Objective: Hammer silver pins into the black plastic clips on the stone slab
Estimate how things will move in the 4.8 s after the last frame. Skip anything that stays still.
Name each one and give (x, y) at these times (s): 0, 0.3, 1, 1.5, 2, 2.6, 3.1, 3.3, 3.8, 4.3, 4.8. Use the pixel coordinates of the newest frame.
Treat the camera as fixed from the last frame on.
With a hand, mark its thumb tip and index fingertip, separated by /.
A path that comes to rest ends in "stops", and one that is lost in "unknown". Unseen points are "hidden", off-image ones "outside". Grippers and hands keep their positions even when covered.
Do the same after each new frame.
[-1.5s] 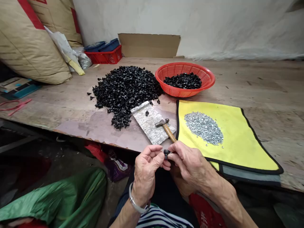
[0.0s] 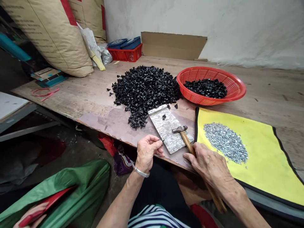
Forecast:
wooden-handled hammer: (192, 150) (191, 151) (184, 146) (186, 144) (181, 146) (187, 144) (181, 148) (180, 149) (188, 146) stops
black plastic clip: (162, 142) (161, 135) (160, 137) (160, 138) (160, 138) (160, 136) (160, 138) (160, 138) (154, 141) (156, 157) (157, 167)
left hand: (165, 140)/(160, 141) (165, 134)/(160, 136) (162, 137)/(158, 137) (161, 138)/(157, 137) (161, 139)/(158, 138) (161, 139)/(158, 138) (161, 139)/(158, 138) (161, 139)/(158, 138) (154, 140)/(151, 141) (153, 156)/(152, 156) (160, 158)/(154, 165)
right hand: (188, 153)/(194, 155) (192, 158)/(198, 160) (184, 151)/(182, 148) (186, 150)/(185, 143) (184, 152)/(183, 145) (186, 153)/(185, 142) (182, 154)/(182, 146) (182, 154)/(181, 145) (185, 145)/(186, 148) (166, 161)/(163, 151) (166, 165)/(159, 170)

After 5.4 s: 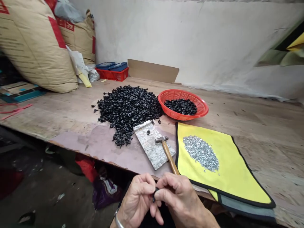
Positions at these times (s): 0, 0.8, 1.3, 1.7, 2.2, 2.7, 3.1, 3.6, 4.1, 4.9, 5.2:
black plastic clip: (148, 132) (148, 132) (149, 141) (146, 152) (144, 151) (144, 154) (145, 154) (147, 155) (147, 156) stops
small silver pin: hidden hidden hidden hidden (204, 152) (206, 151) (199, 150) (179, 150) (148, 155) stops
left hand: (153, 186)/(152, 190) (145, 132)/(153, 131) (149, 141)/(146, 141) (146, 151)/(143, 152) (145, 147)/(143, 151) (149, 155)/(145, 153) (148, 155)/(146, 152) (149, 157)/(147, 154) (147, 159)/(147, 155) (146, 159)/(147, 158) (146, 159)/(146, 158)
right hand: (160, 190)/(160, 195) (179, 145)/(178, 146) (198, 151)/(198, 154) (199, 151)/(201, 156) (208, 150)/(208, 154) (206, 153)/(207, 150) (198, 149)/(202, 149) (176, 150)/(178, 150) (150, 155)/(151, 156) (148, 155)/(148, 154) (147, 155)/(147, 155)

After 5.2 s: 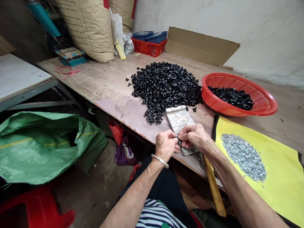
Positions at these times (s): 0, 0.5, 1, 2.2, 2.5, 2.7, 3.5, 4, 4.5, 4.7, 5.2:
black plastic clip: (177, 137) (178, 138) (178, 138) (178, 137) (181, 146) (187, 153) (193, 160) (189, 159) (185, 156) (187, 155) (182, 155)
small silver pin: (178, 137) (180, 137) (179, 137) (179, 137) (182, 146) (188, 152) (193, 160) (190, 157) (186, 156) (188, 155) (183, 155)
left hand: (177, 141)/(178, 140) (177, 140)/(178, 139) (177, 139)/(177, 139) (179, 138)/(177, 138) (182, 146)/(180, 145) (187, 155)/(186, 155) (192, 162)/(192, 163) (192, 161)/(188, 160) (189, 157)/(184, 156) (189, 157)/(183, 156) (185, 156)/(179, 156)
right hand: (179, 137)/(179, 137) (182, 138)/(180, 136) (179, 137)/(179, 137) (207, 158)/(202, 162) (195, 150)/(191, 146) (193, 153)/(190, 152) (196, 160)/(195, 160) (192, 157)/(193, 157) (213, 153)/(209, 152) (206, 161)/(205, 166) (202, 160)/(199, 163)

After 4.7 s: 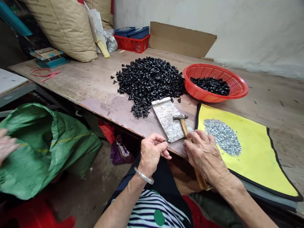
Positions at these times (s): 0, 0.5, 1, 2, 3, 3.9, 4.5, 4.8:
wooden-handled hammer: (189, 140) (189, 140) (189, 140) (191, 139) (183, 141) stops
black plastic clip: (169, 141) (164, 142) (162, 129) (162, 128) (161, 127) (161, 132) (164, 142) (166, 143)
small silver pin: (169, 141) (165, 141) (162, 129) (162, 128) (162, 127) (162, 132) hidden hidden
left hand: (170, 143)/(166, 142) (166, 142)/(162, 143) (165, 127)/(159, 127) (162, 129)/(160, 128) (163, 129)/(161, 128) (163, 133)/(160, 133) (164, 144)/(163, 146) (168, 145)/(165, 146)
right hand: (188, 144)/(187, 150) (185, 145)/(183, 148) (230, 131)/(225, 135) (188, 145)/(190, 152) (186, 148)/(186, 140) (185, 145)/(183, 144) (164, 142)/(166, 140) (168, 142)/(169, 142)

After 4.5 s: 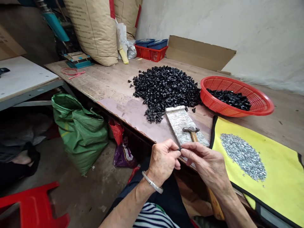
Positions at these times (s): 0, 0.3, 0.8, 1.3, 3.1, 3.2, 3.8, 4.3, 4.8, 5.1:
wooden-handled hammer: (199, 153) (199, 153) (199, 153) (199, 153) hidden (198, 152) (202, 150) (195, 148) (200, 149) (205, 148)
black plastic clip: (180, 149) (183, 151) (185, 152) (184, 150) (164, 142) (168, 141) (176, 132) stops
small silver pin: hidden hidden hidden hidden (165, 142) (169, 140) (177, 132) stops
left hand: (180, 152)/(179, 154) (185, 153)/(182, 154) (188, 154)/(184, 154) (187, 153)/(182, 152) (169, 141)/(162, 142) (173, 140)/(166, 140) (175, 134)/(175, 132) stops
right hand: (182, 149)/(182, 148) (186, 150)/(186, 151) (187, 151)/(189, 152) (187, 149)/(188, 150) unknown

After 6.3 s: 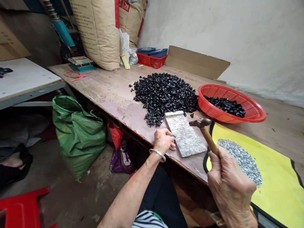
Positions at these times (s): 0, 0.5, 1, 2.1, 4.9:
wooden-handled hammer: (214, 149) (194, 152) (200, 151) (202, 155) (202, 155)
black plastic clip: (174, 137) (173, 136) (174, 136) (181, 163) hidden
left hand: (174, 139)/(173, 137) (173, 138)/(173, 137) (174, 138)/(173, 137) (179, 164)/(180, 168) (177, 178)/(174, 177)
right hand: (207, 154)/(209, 145) (199, 154)/(198, 149) (198, 150)/(197, 150) (185, 162)/(183, 168) unknown

